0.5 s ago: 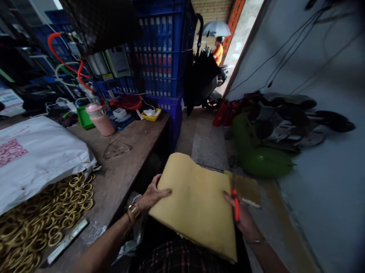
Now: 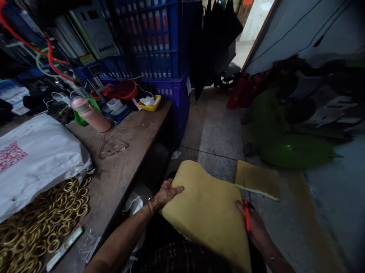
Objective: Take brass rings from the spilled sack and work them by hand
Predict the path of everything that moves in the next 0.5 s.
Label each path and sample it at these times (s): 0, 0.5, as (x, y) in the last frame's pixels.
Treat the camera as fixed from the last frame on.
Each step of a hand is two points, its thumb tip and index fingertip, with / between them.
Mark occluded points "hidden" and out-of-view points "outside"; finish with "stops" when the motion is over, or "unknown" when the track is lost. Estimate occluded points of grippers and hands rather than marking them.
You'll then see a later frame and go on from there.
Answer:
large yellow foam sheet: (208, 212) (198, 193)
orange-handled scissors: (246, 208) (214, 173)
left hand: (184, 187)/(180, 183) (180, 181)/(176, 168)
right hand: (233, 202)/(231, 203) (210, 171)/(211, 168)

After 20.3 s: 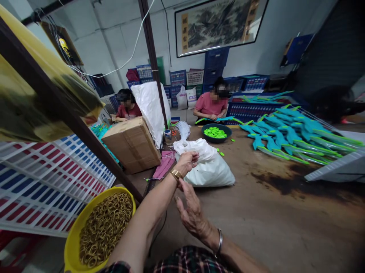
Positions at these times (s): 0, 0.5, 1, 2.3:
left hand: (198, 152)/(198, 153) (194, 156)/(194, 157) (191, 157)/(193, 160) (195, 164)/(196, 165)
right hand: (180, 199)/(180, 180) (178, 202)/(176, 184) (177, 196)/(175, 193) (182, 196)/(179, 201)

